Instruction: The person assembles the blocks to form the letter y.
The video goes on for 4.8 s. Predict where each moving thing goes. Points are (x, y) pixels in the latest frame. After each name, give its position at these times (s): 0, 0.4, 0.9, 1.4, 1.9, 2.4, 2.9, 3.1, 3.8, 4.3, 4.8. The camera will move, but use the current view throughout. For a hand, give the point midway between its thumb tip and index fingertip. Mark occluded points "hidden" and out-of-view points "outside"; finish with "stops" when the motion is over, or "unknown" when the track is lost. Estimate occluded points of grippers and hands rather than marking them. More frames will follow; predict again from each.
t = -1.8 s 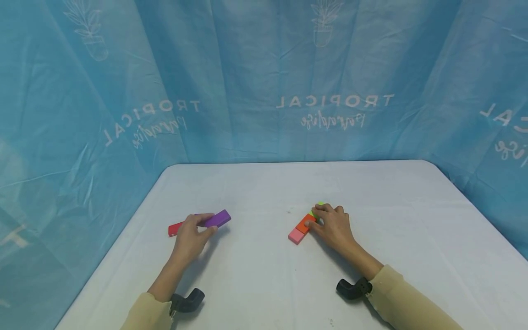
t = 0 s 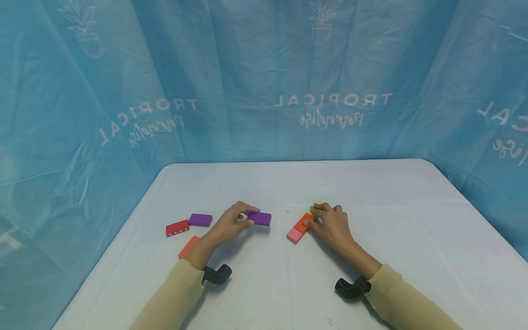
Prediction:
purple block: (259, 219) (268, 221) (275, 224) (276, 226) (276, 226) (276, 226) (276, 226) (276, 226) (276, 225) (278, 224) (281, 223)
left hand: (251, 216) (260, 218) (266, 221) (267, 223) (266, 219) (262, 215) (264, 217) (265, 218) (267, 220) (270, 218) (273, 217)

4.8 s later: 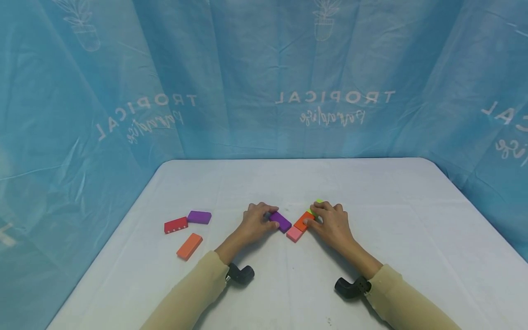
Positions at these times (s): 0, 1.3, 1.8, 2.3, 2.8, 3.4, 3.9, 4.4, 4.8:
left hand: (273, 216) (272, 215) (255, 216) (225, 222) (198, 230) (188, 238) (186, 243) (186, 243) (192, 233)

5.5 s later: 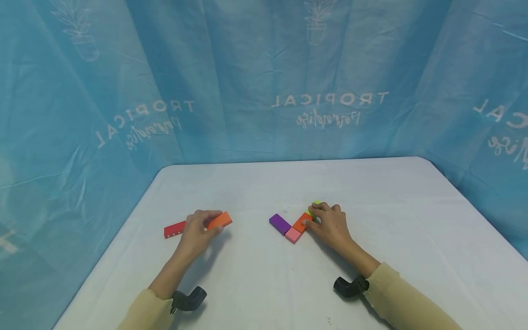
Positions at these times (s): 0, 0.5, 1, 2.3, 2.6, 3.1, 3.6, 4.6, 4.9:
orange block: (219, 222) (233, 214) (243, 210) (260, 211) stops
left hand: (216, 219) (231, 212) (241, 208) (256, 210) (256, 209) (252, 202) (250, 202) (253, 205) (255, 204)

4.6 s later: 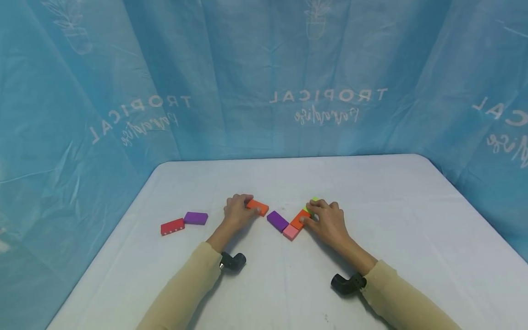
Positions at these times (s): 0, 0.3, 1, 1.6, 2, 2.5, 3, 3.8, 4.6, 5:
left hand: (250, 203) (252, 201) (256, 202) (258, 203) (257, 202) (247, 203) (228, 207) (197, 212) stops

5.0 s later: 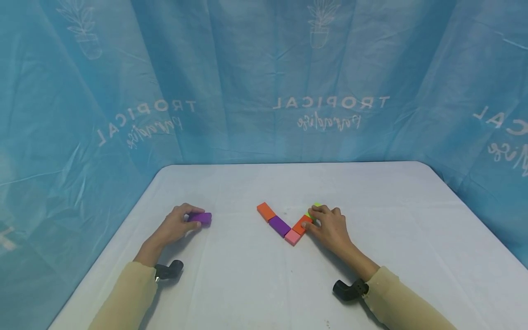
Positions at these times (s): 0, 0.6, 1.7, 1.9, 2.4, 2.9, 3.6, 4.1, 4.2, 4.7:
purple block: (200, 219) (212, 219) (245, 233) (254, 236) (268, 246) (273, 248) (274, 252) stops
left hand: (197, 218) (210, 218) (243, 231) (251, 236) (266, 245) (271, 248) (272, 250) (268, 245) (267, 244) (263, 246)

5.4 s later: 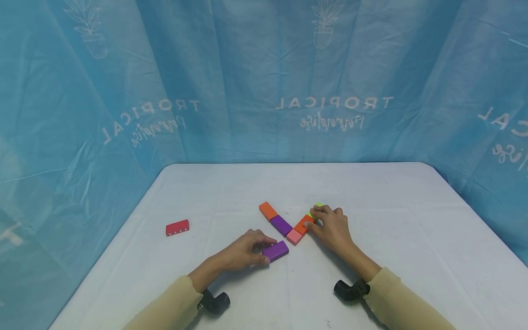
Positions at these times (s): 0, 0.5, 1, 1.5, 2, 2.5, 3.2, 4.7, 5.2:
left hand: (267, 251) (271, 253) (274, 253) (277, 252) (277, 251) (266, 238) (231, 220) (179, 223) (177, 225)

